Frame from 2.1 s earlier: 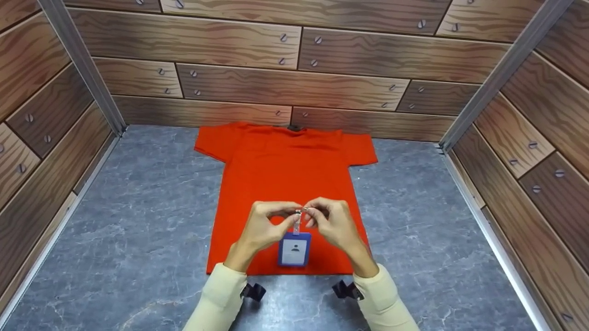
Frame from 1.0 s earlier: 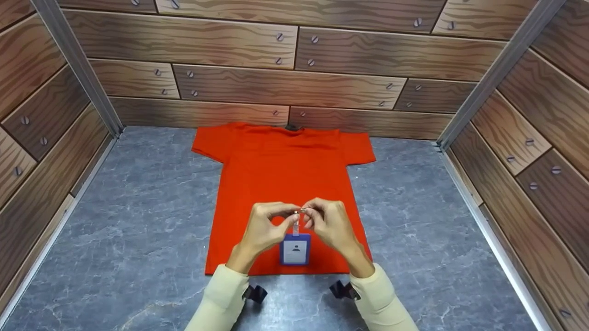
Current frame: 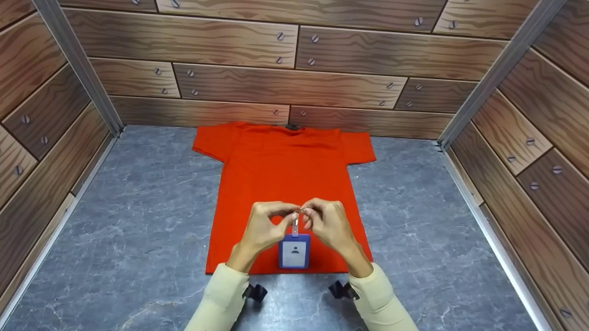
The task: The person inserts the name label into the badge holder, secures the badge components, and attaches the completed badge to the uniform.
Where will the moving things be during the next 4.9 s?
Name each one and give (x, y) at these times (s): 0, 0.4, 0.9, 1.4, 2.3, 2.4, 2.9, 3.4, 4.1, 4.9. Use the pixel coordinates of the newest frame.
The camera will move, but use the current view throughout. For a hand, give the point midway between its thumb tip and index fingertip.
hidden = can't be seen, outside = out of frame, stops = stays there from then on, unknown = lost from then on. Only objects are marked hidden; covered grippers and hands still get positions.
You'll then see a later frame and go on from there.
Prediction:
blue ID badge holder with clip: (294, 251) (297, 250) (300, 251) (301, 250) (300, 241) (300, 240) (303, 246) (298, 247) (300, 241) (280, 197)
left hand: (308, 216) (307, 216) (308, 216) (308, 215) (310, 213) (310, 213) (310, 217) (308, 216) (310, 206) (296, 163)
right hand: (310, 215) (310, 213) (311, 214) (311, 213) (312, 211) (312, 211) (313, 210) (310, 214) (313, 207) (335, 168)

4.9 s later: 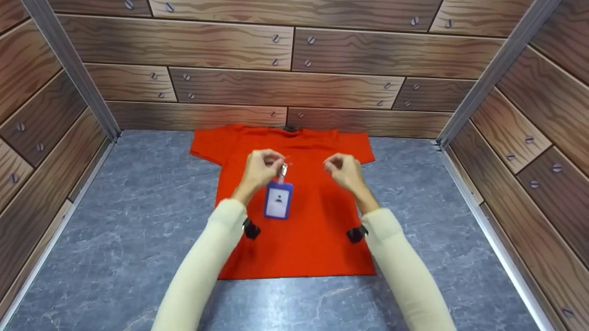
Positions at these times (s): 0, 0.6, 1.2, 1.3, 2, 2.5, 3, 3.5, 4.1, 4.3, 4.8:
blue ID badge holder with clip: (278, 200) (284, 183) (285, 185) (285, 184) (288, 181) (291, 180) (292, 179) (297, 180) (298, 183) (299, 185) (301, 187)
left hand: (294, 166) (299, 151) (298, 155) (299, 153) (298, 153) (301, 153) (299, 153) (305, 155) (307, 159) (308, 162) (311, 165)
right hand: (333, 170) (333, 160) (331, 159) (332, 158) (329, 158) (328, 154) (323, 154) (323, 158) stops

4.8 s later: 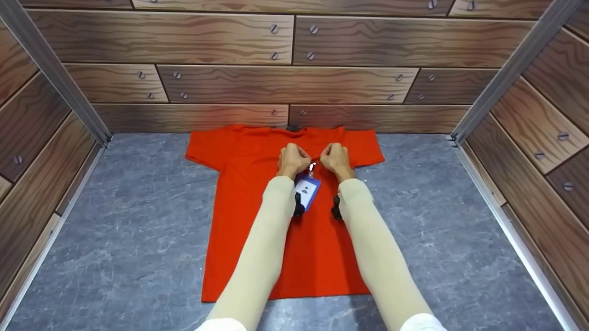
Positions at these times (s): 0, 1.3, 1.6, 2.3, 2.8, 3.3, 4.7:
blue ID badge holder with clip: (306, 191) (309, 190) (309, 190) (311, 192) (312, 191) (313, 191) (319, 190)

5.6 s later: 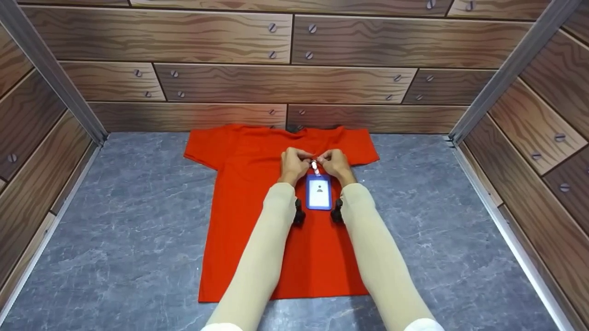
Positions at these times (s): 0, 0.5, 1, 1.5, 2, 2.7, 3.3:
left hand: (319, 163) (318, 165) (318, 166) (318, 167) (319, 168) (319, 166) (295, 160)

